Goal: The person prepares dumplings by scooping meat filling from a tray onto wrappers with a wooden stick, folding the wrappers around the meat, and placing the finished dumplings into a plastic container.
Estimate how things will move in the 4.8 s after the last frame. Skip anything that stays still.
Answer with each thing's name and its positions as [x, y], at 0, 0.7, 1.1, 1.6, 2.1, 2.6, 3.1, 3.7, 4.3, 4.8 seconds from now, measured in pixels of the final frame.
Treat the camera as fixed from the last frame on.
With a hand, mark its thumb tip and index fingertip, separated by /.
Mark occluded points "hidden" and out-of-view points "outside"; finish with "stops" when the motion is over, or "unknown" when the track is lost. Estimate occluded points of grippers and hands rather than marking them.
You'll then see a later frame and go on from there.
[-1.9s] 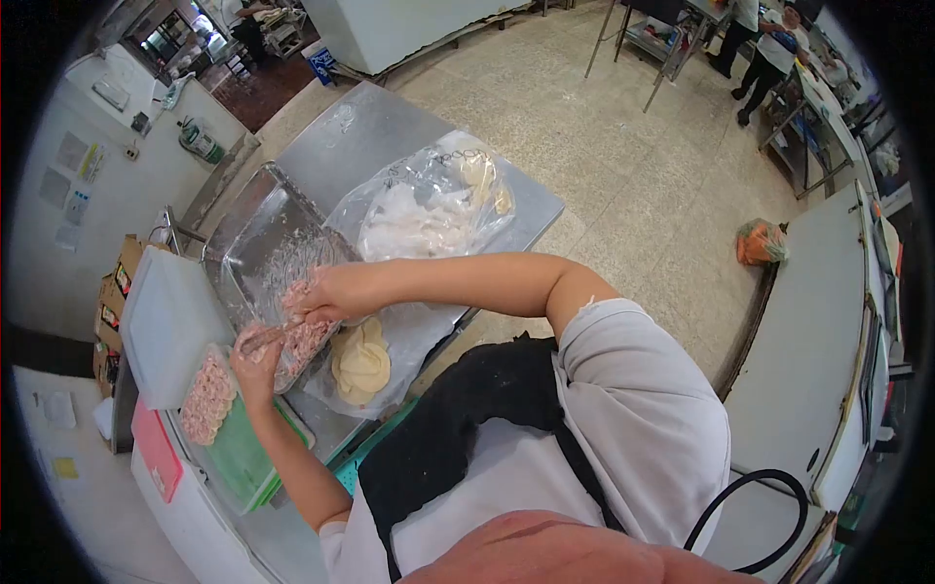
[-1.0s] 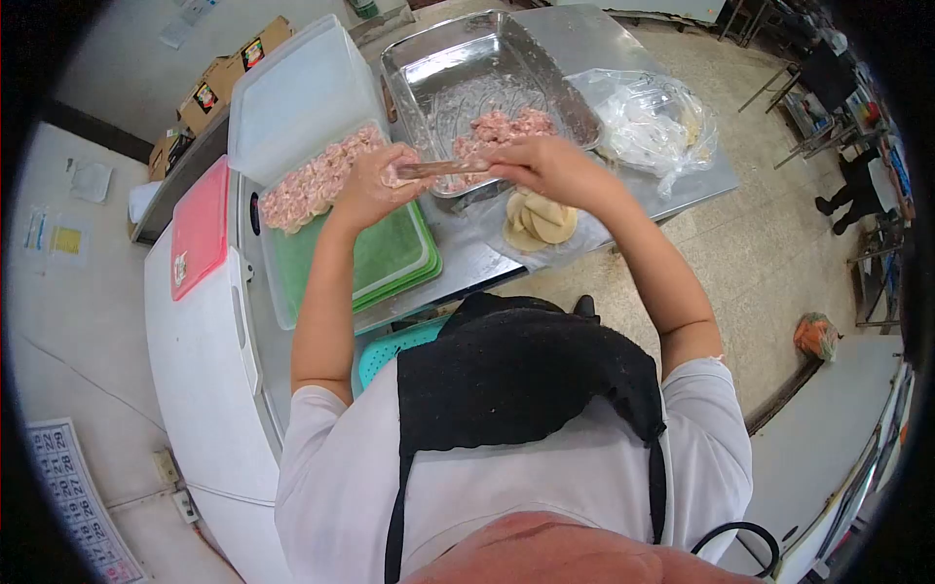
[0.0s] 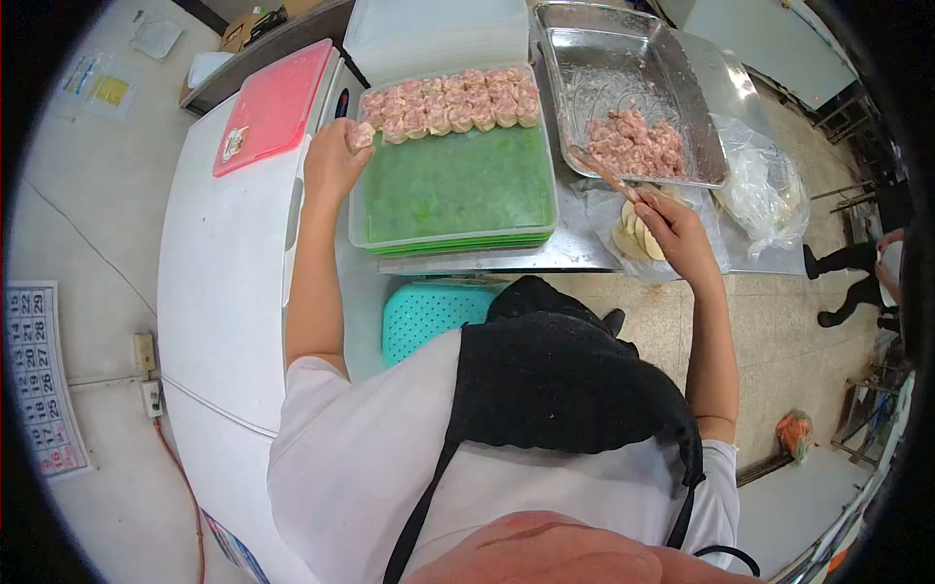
wooden stick: [608, 175] [594, 196] [577, 196] [708, 327] [689, 447] [706, 428] [755, 318] [757, 228] [732, 167] [631, 121]
dumpling wrapper with meat filling: hidden hidden hidden hidden hidden hidden hidden [671, 214] [661, 177] [644, 224]
left hand: [370, 145]/[352, 123] [374, 137]/[361, 119] [552, 221]/[543, 137] [656, 353]/[678, 303] [663, 496]/[684, 461] [652, 372]/[658, 350] [677, 218]/[676, 198] [674, 207]/[672, 201] [653, 169]/[646, 172] [641, 201]/[648, 194]
right hand: [640, 206]/[638, 194] [630, 225]/[628, 214] [620, 236]/[614, 212] [719, 367]/[719, 349] [697, 472]/[693, 456] [713, 454]/[698, 445] [763, 353]/[746, 343] [779, 247]/[763, 247] [756, 199]/[741, 187] [658, 126]/[661, 127]

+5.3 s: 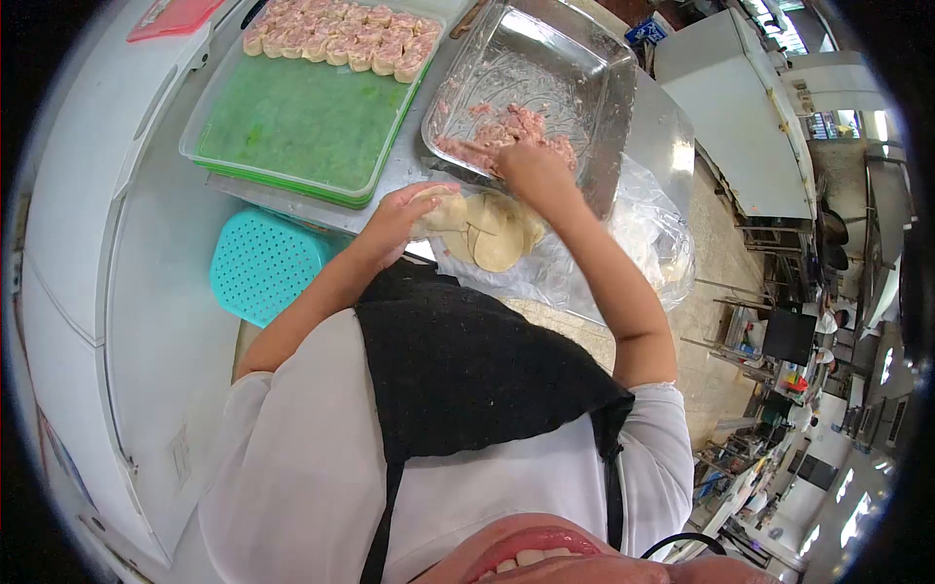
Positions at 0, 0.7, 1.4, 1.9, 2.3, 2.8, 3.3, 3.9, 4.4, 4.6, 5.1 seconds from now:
wooden stick: [475, 147] [474, 157] [531, 147] [564, 115] [540, 159] [560, 165] [594, 172] [591, 158] [579, 163] [569, 113] [501, 127]
dumpling wrapper with meat filling: [441, 213] [428, 206] [490, 113] [510, 82] [493, 110] [513, 123] [592, 155] [587, 160] [546, 133] [474, 101] [283, 76]
left hand: [438, 196]/[454, 185] [427, 185]/[445, 174] [459, 60]/[515, 79] [516, 96]/[519, 56] [501, 140]/[519, 118] [512, 145]/[509, 122] [590, 172]/[594, 150] [586, 173]/[599, 96] [555, 161]/[549, 117] [496, 135]/[490, 84] [293, 97]/[297, 63]
right hand: [523, 157]/[526, 161] [497, 159]/[505, 170] [560, 181]/[562, 164] [601, 160]/[588, 155] [552, 181]/[541, 182] [585, 177]/[583, 161] [627, 209]/[618, 190] [618, 182]/[617, 175] [631, 199]/[631, 179] [612, 162]/[612, 140] [520, 163]/[521, 149]

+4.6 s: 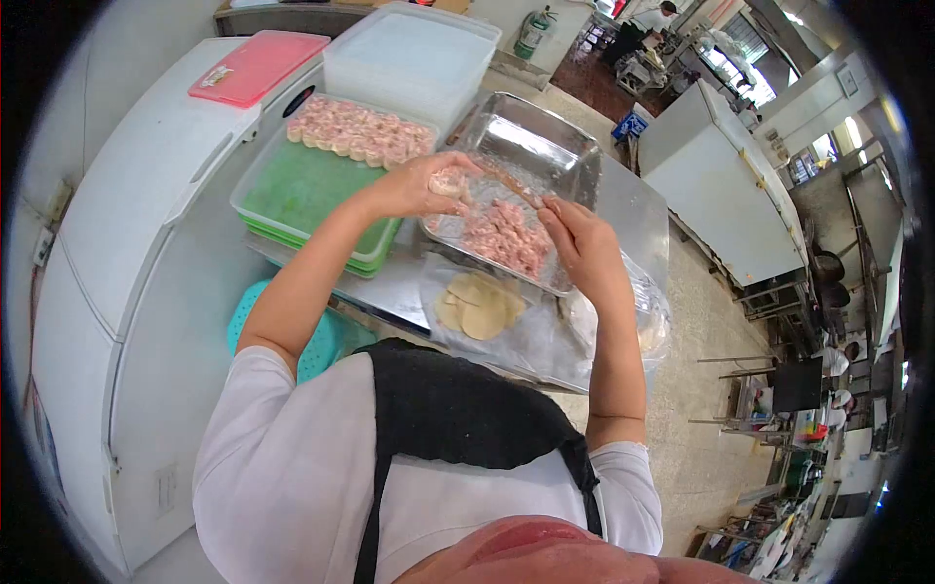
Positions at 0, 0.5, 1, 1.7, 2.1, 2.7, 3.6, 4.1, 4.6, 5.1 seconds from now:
wooden stick: [510, 184] [473, 207] [519, 257] [523, 233] [521, 255] [511, 236] [491, 253] [493, 233] [462, 236] [465, 219]
dumpling wrapper with meat filling: [447, 182] [321, 161] [401, 179] stops
left hand: [464, 207]/[460, 172] [325, 178]/[329, 153] [400, 189]/[410, 142] [381, 172]/[393, 133] [400, 188]/[405, 148] [387, 175]/[400, 131] [397, 170]/[406, 146] [474, 284]/[477, 275] [467, 266]/[463, 259] [483, 264]/[481, 258]
right hand: [543, 214]/[545, 200] [486, 231]/[489, 223] [528, 284]/[528, 276] [548, 243]/[552, 249] [550, 258]/[552, 264] [546, 247]/[549, 253] [507, 253]/[517, 260] [507, 237]/[511, 244] [479, 235]/[486, 242] [482, 221]/[490, 230]

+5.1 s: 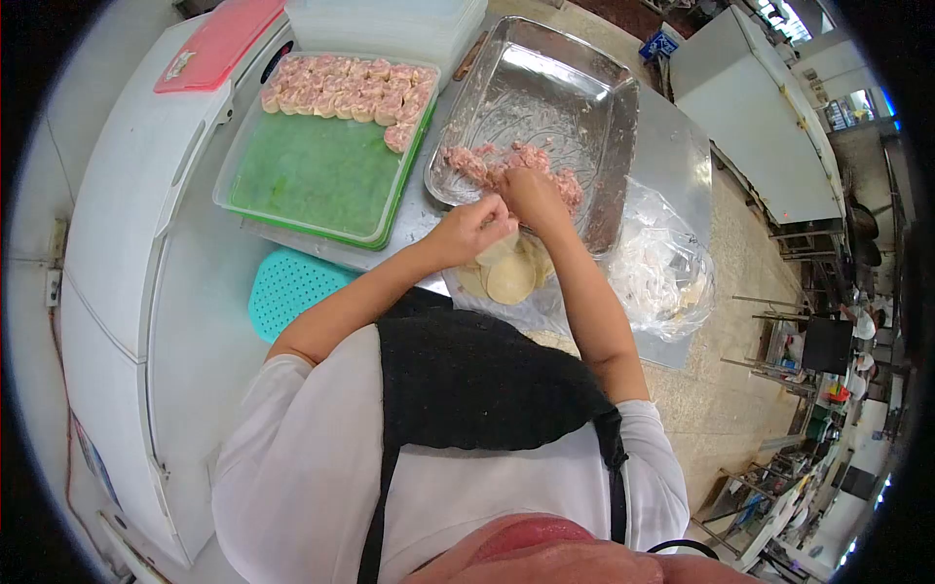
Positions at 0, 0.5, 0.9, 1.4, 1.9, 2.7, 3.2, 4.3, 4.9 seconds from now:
wooden stick: [482, 172] [575, 157] [580, 160] [583, 200] [580, 163] [578, 218] [567, 209] [367, 205] [534, 240]
dumpling wrapper with meat filling: [497, 239] [522, 188] [546, 142] [536, 177] [539, 147] [507, 163] [529, 198] [339, 182] [370, 132]
left hand: [505, 233]/[502, 223] [528, 204]/[550, 204] [531, 110]/[550, 109] [503, 131]/[539, 143] [552, 161]/[542, 92] [522, 191]/[521, 160] [555, 220]/[545, 192] [356, 222]/[362, 171] [373, 140]/[367, 84]
right hand: [502, 175]/[512, 182] [589, 167]/[571, 183] [606, 180]/[582, 177] [611, 218]/[611, 205] [618, 190]/[603, 202] [595, 223]/[595, 223] [610, 234]/[609, 218] [418, 237]/[422, 214] [551, 267]/[547, 260]

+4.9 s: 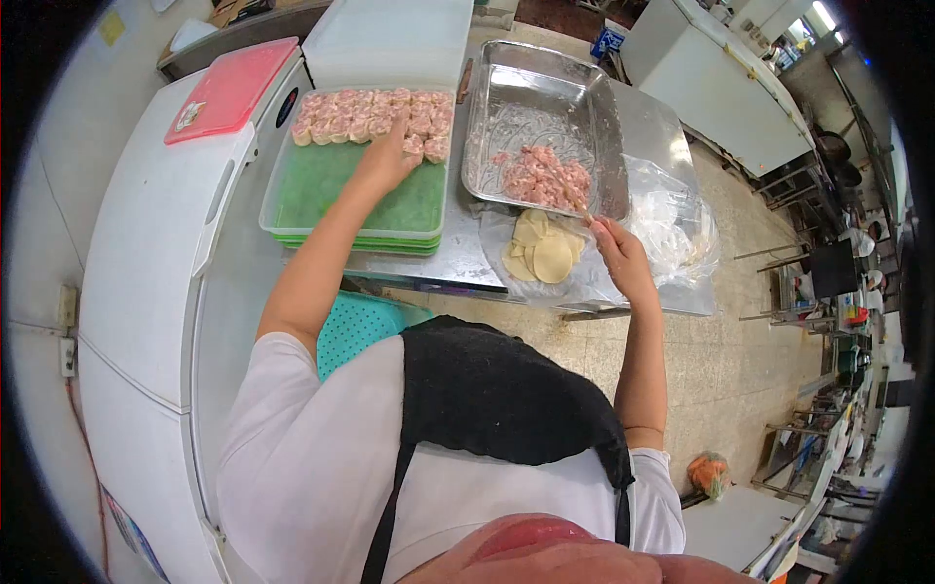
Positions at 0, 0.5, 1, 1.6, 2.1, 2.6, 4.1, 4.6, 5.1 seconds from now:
wooden stick: [576, 204] [576, 187] [576, 184] [555, 188] [589, 152] [570, 169] [577, 181] [542, 143] [433, 164]
dumpling wrapper with meat filling: hidden hidden [527, 234] [521, 204] [547, 166] [536, 151] [524, 159] [484, 148] [398, 155]
left hand: [415, 153]/[403, 105] [452, 154]/[450, 129] [538, 223]/[529, 224] [519, 195]/[507, 190] [550, 141]/[552, 137] [507, 114]/[539, 128] [545, 174]/[528, 152] [507, 160]/[495, 137] [418, 175]/[419, 143]
right hand: [596, 221]/[589, 220] [604, 186]/[611, 190] [599, 187]/[601, 190] [569, 193]/[569, 199] [612, 167]/[595, 172] [608, 190]/[604, 186] [608, 188]/[606, 186] [588, 163]/[582, 151] [481, 185]/[481, 172]

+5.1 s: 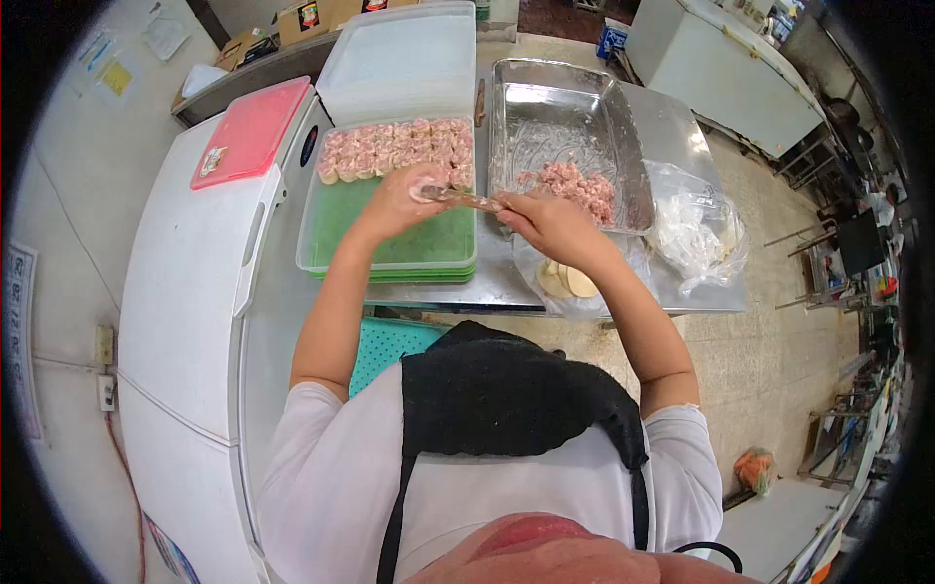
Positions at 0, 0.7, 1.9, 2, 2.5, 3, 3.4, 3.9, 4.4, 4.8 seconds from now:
wooden stick: [460, 197] [576, 203] [578, 215] [596, 204] [576, 215] [537, 204] [581, 171] [611, 179] [628, 186] [599, 181]
dumpling wrapper with meat filling: hidden hidden [568, 235] [564, 232] [547, 244] [542, 248] [547, 157] [566, 168] [578, 183] [554, 186]
left hand: [447, 208]/[445, 176] [433, 179]/[412, 138] [557, 220]/[558, 220] [558, 219]/[561, 217] [543, 240]/[552, 238] [530, 230]/[539, 223] [506, 136]/[545, 132] [538, 140]/[555, 143] [596, 197]/[590, 169] [573, 193]/[554, 180]
right hand: [509, 214]/[508, 200] [609, 211]/[612, 217] [597, 212]/[599, 212] [614, 197]/[617, 199] [606, 211]/[608, 213] [556, 203]/[555, 204] [607, 185]/[608, 191] [642, 191]/[636, 182] [658, 193]/[643, 189] [630, 192]/[622, 187]

